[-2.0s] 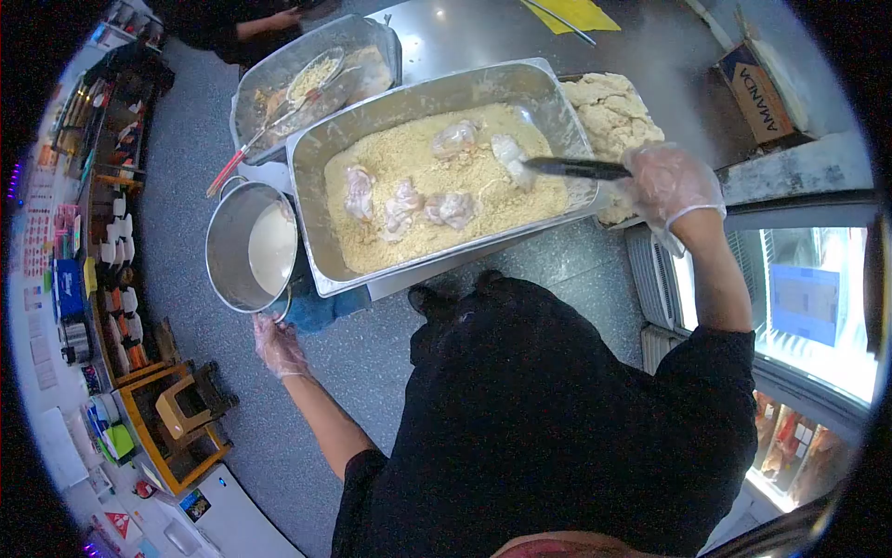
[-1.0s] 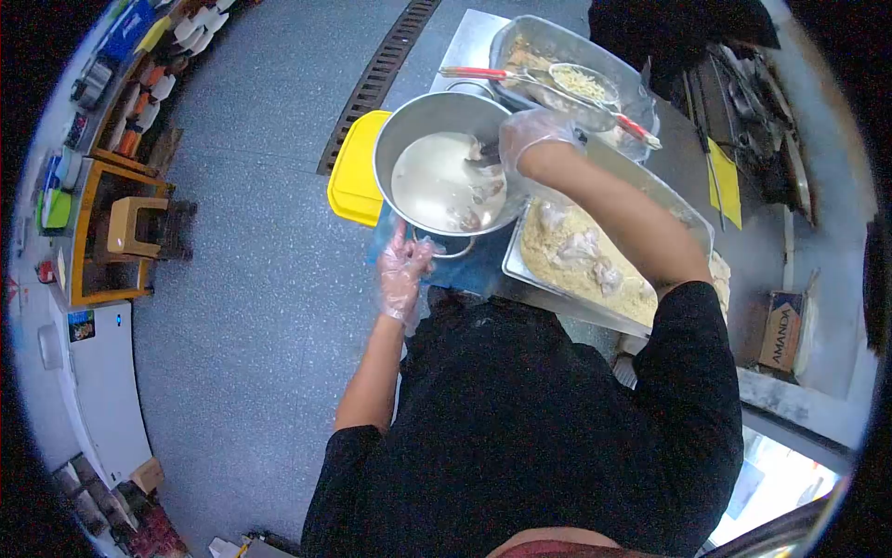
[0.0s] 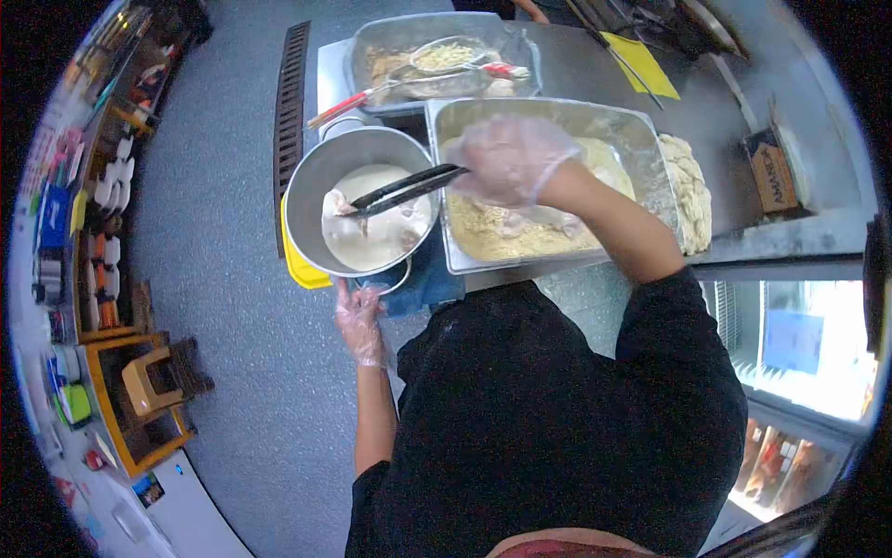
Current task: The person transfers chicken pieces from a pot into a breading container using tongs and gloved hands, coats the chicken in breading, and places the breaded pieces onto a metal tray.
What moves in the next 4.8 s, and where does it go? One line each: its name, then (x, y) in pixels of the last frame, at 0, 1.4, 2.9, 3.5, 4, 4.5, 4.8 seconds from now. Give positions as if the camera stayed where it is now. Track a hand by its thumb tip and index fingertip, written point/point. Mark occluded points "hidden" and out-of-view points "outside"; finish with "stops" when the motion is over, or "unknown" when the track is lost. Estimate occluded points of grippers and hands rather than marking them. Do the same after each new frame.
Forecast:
black tongs: (404, 190) (544, 156) (431, 193) stops
pink batter-dipped chicken piece: (339, 215) hidden (486, 169) stops
left hand: (375, 285)/(340, 268) (373, 286)/(339, 272) (523, 230)/(512, 226) (513, 229)/(508, 226) (526, 234)/(516, 237) (525, 236)/(521, 234) (518, 247)/(511, 230)
right hand: (466, 171)/(478, 157) (598, 164)/(606, 152) (623, 237)/(625, 234) (621, 211)/(618, 208) (587, 217)/(570, 213) (579, 176)/(561, 176) (578, 164)/(562, 168)

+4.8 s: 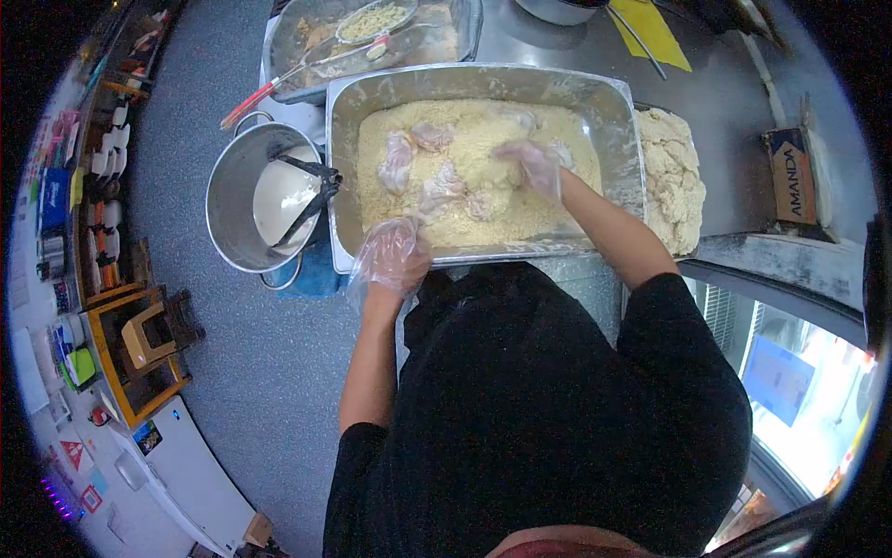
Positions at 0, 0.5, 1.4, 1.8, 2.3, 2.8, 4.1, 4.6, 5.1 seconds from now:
lumpy batter-dipped chicken piece: (481, 205) hidden hidden (471, 171) hidden hidden (478, 170) (495, 179) hidden
right hand: (503, 145)/(490, 147) (468, 205)/(470, 158) (482, 203)/(476, 174) (464, 178)/(465, 146) (468, 227)/(472, 185) (492, 227)/(494, 203) (516, 242)/(484, 216) (501, 171)/(497, 162) (464, 176)/(452, 149)

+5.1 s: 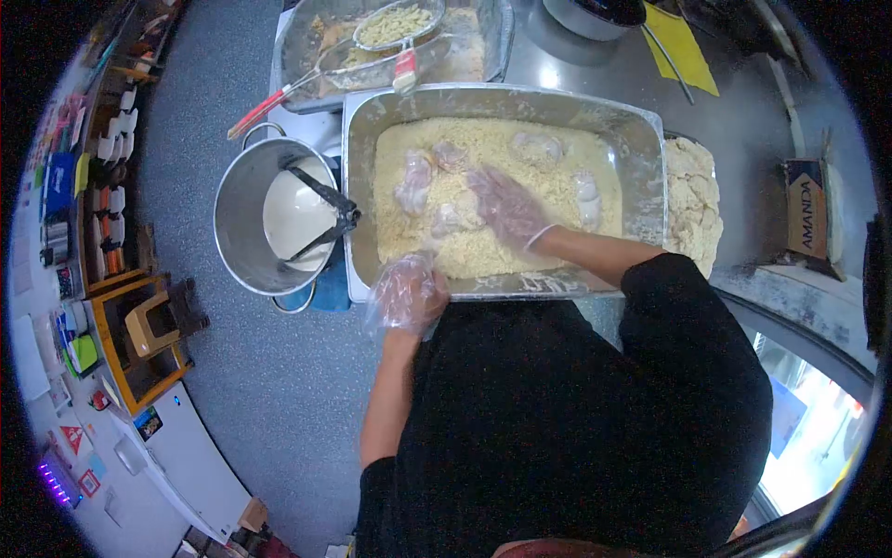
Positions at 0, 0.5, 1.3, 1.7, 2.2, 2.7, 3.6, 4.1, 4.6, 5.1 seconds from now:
lumpy batter-dipped chicken piece: hidden hidden (500, 207) (533, 190) (546, 203) (526, 188) (710, 206) (699, 240) (678, 269) hidden
left hand: (431, 269)/(432, 254) (433, 264)/(430, 253) (441, 261)/(434, 248) (547, 237)/(520, 189) (478, 197)/(454, 179) (534, 214)/(511, 165) (502, 231)/(498, 210) (496, 226)/(490, 207) (502, 231)/(495, 210) (510, 229)/(502, 215)
right hand: (485, 203)/(474, 174) (495, 233)/(487, 192) (520, 220)/(505, 188) (558, 228)/(538, 181) (565, 219)/(565, 207) (546, 220)/(521, 177) (730, 235)/(738, 220) (724, 251)/(731, 244) (697, 277)/(706, 267) (701, 257)/(723, 244)

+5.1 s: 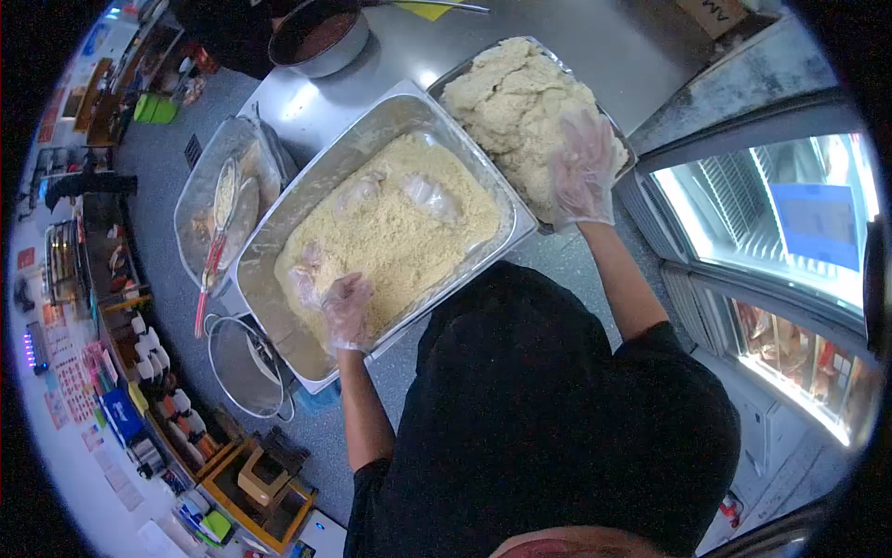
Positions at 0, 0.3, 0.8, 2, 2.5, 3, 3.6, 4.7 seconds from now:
left hand: (366, 281)/(359, 273) (390, 264)/(384, 258) (393, 259)/(373, 254) (300, 345)/(300, 341) (290, 349)/(287, 348) (296, 353)/(290, 351) (294, 350)/(293, 348) (302, 348)/(298, 345)
right hand: (551, 151)/(562, 115) (532, 149)/(538, 114) (534, 123)/(546, 90) (315, 308)/(308, 314) (321, 270)/(328, 265) (383, 302)/(375, 303) (391, 239)/(387, 220) (428, 209)/(430, 203)

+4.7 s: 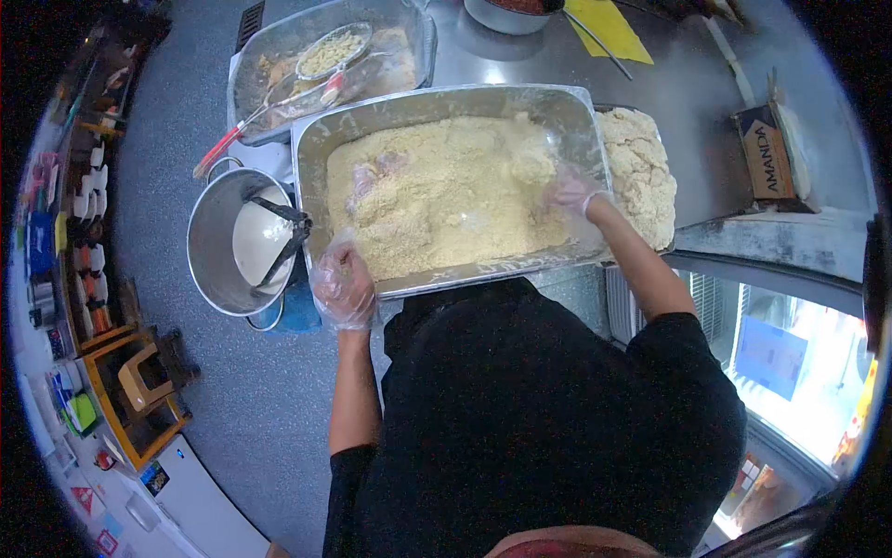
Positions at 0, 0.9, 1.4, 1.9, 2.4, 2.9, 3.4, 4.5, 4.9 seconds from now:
smooth batter-dipped chicken piece: hidden hidden hidden (505, 186) (475, 192) hidden hidden hidden hidden
left hand: (350, 250)/(350, 244) (476, 242)/(466, 233) (448, 233)/(440, 230) (420, 229)/(418, 229) (415, 231)/(414, 231) (401, 228)/(399, 226) stops
right hand: (546, 194)/(542, 189) (520, 149)/(516, 156) (500, 187)/(505, 200) (522, 145)/(505, 158) (515, 230)/(522, 228) (488, 247)/(460, 238) (431, 213)/(426, 196) (472, 241)/(452, 204) (522, 162)/(511, 143)

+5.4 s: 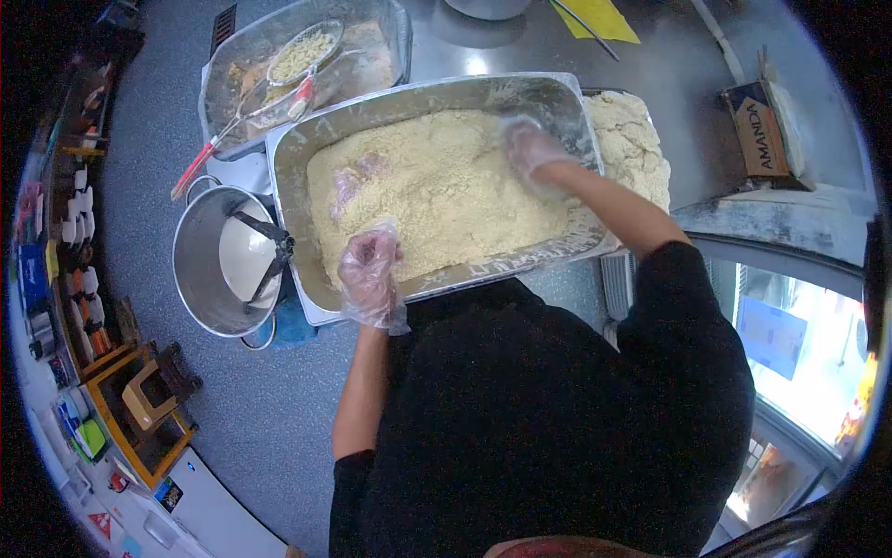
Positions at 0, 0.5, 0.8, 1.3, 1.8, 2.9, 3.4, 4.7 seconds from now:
smooth batter-dipped chicken piece: hidden hidden hidden hidden hidden hidden (452, 190) (437, 139)
left hand: (387, 232)/(386, 233) (384, 230)/(383, 231) (383, 231)/(383, 232) (378, 233)/(377, 234) (379, 237)/(376, 236) (383, 235)/(380, 233) (415, 223)/(391, 199) (461, 157)/(437, 120)
right hand: (512, 146)/(515, 146) (495, 177)/(488, 197) (510, 174)/(501, 191) (451, 237)/(422, 222) (442, 237)/(411, 207) (495, 177)/(504, 183) (459, 222)/(469, 181) (442, 179)/(426, 146)

